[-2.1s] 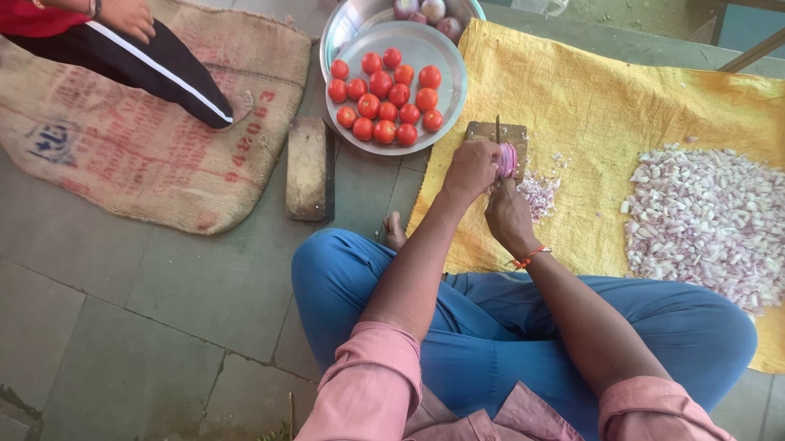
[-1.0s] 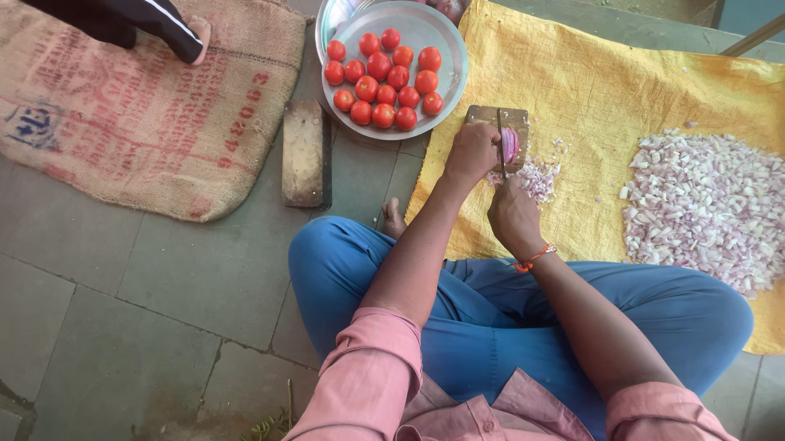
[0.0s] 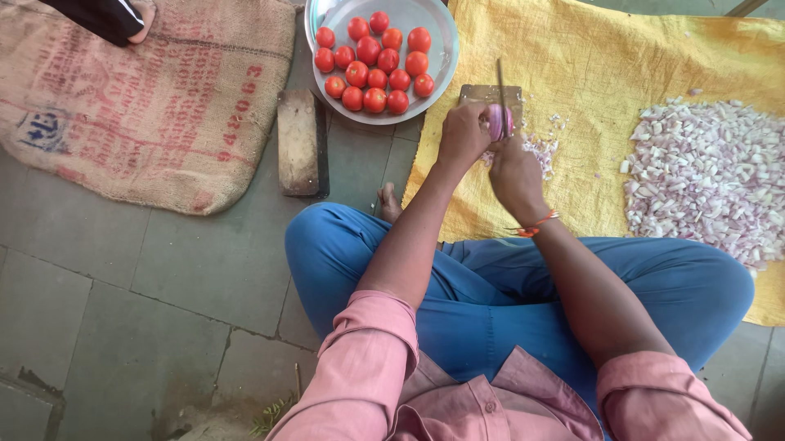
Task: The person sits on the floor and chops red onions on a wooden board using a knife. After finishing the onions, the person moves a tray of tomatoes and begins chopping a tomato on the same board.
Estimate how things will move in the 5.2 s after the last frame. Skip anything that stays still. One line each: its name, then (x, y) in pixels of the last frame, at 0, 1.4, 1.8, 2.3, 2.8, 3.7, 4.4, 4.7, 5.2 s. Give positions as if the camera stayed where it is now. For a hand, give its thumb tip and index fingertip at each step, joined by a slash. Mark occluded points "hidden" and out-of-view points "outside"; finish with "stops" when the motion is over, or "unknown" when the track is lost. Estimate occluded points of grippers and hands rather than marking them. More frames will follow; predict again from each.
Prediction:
dark-bladed knife: (503, 103) (516, 118) (525, 122) (517, 119) (517, 125) (512, 123) (511, 116) (517, 109) (502, 119)
left hand: (487, 121)/(490, 112) (502, 130)/(510, 112) (495, 134)/(503, 105) (494, 136)/(500, 109) (488, 127)/(500, 113) (493, 122)/(505, 118) (495, 123)/(501, 117) (491, 126)/(499, 118) (495, 131)/(497, 124)
right hand: (499, 149)/(500, 147) (514, 150)/(524, 157) (524, 149)/(530, 171) (517, 147)/(524, 162) (518, 157)/(526, 175) (516, 163)/(525, 169) (508, 150)/(517, 159) (513, 148)/(521, 155) (502, 163)/(507, 165)

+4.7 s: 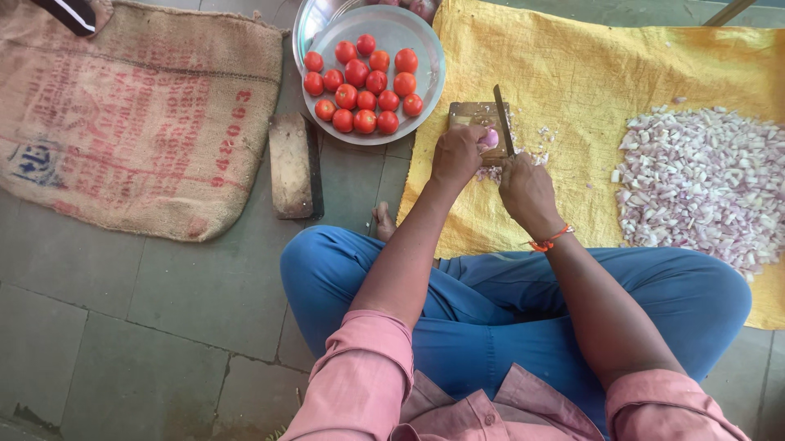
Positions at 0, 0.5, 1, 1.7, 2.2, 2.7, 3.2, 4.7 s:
dark-bladed knife: (504, 124) (491, 133) (496, 130) (485, 130) (488, 132) (486, 132) (485, 127) (487, 139)
left hand: (480, 142)/(488, 134) (485, 146)/(486, 139) (480, 142)/(487, 138) (480, 138)/(482, 134) (477, 141)/(480, 140) (481, 144)/(480, 136) (475, 141)/(476, 139) (477, 147)/(472, 142)
right hand: (504, 163)/(512, 169) (494, 177)/(500, 179) (495, 160)/(503, 169) (486, 171)/(493, 182) (491, 166)/(502, 171) (479, 166)/(490, 169) (487, 161)/(498, 167) (499, 170)/(507, 178)

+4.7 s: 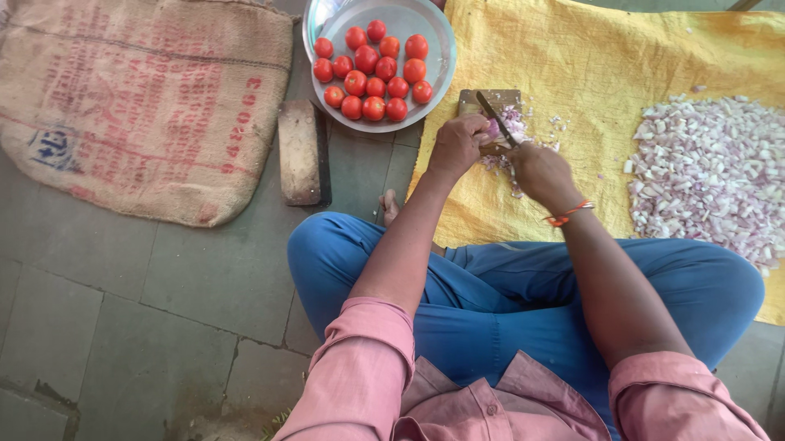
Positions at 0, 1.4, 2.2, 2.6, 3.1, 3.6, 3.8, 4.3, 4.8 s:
right hand: (510, 156)/(518, 164) (512, 169)/(522, 184) (497, 146)/(510, 148) (497, 162)/(509, 169) (507, 150)/(517, 163) (506, 167)/(521, 171) (502, 156)/(512, 164) (487, 156)/(499, 159) (499, 157)/(506, 173)

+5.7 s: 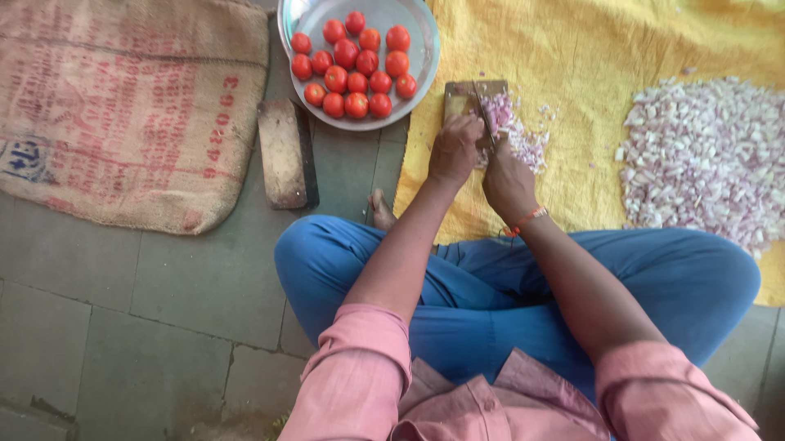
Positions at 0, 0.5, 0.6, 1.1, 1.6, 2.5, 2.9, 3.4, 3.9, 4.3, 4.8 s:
dark-bladed knife: (485, 119) (487, 131) (493, 132) (487, 141) (486, 109) (479, 108) (480, 120) (478, 114) (477, 124) (478, 126) (490, 120)
right hand: (494, 165)/(501, 156) (499, 172)/(512, 174) (501, 172)/(509, 171) (496, 179)/(507, 177) (485, 157)/(495, 151) (485, 157)/(488, 146) (489, 157)/(491, 154) (484, 160)/(489, 154) (483, 162)/(493, 168) (480, 171)/(493, 156) (491, 158)/(496, 170)

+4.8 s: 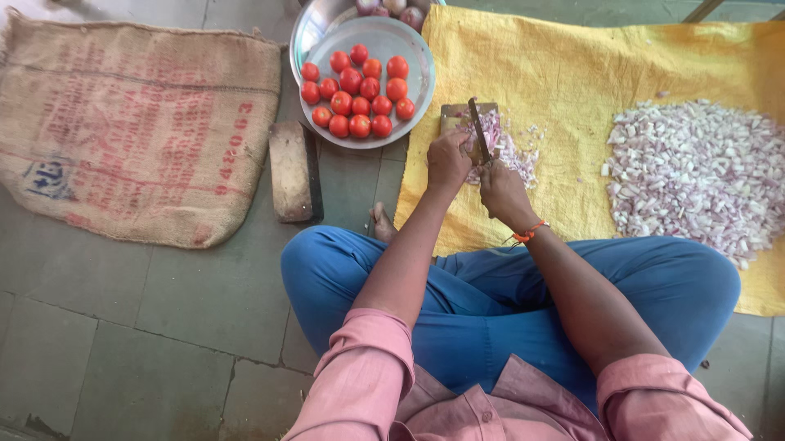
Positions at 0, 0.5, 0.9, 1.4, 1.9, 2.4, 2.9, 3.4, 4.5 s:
dark-bladed knife: (480, 132) (470, 133) (465, 138) (489, 117) (475, 130) (467, 138) (478, 148) (471, 151) (496, 147)
right hand: (482, 166)/(487, 177) (476, 171)/(483, 160) (470, 174)/(481, 156) (488, 153)/(497, 170) (484, 168)/(497, 170) (474, 174)/(484, 173) (481, 182)/(490, 184) (476, 192)/(486, 194) (511, 216)/(515, 201)

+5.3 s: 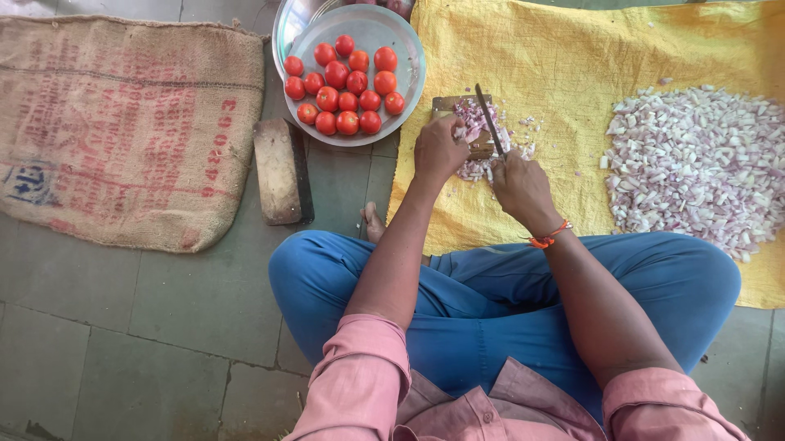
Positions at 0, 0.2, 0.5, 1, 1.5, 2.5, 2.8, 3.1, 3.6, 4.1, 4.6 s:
dark-bladed knife: (491, 123) (498, 120) (490, 123) (480, 130) (475, 136) (467, 120) (468, 138) (465, 139) (470, 123) (467, 125) (468, 133)
left hand: (461, 140)/(461, 125) (469, 140)/(483, 131) (468, 141)/(474, 122) (461, 141)/(468, 118) (465, 138)/(468, 134) (461, 127)/(461, 119) (463, 133)/(463, 128) (461, 134)/(462, 129) (462, 134)/(460, 136) stops
right hand: (496, 161)/(507, 171) (500, 159)/(511, 169) (497, 161)/(509, 170) (489, 167)/(500, 173) (482, 174)/(492, 170) (479, 167)/(492, 134) (475, 167)/(479, 155) (474, 162)/(487, 140) (477, 163)/(482, 172) (477, 170)/(484, 160) (473, 171)/(487, 159)

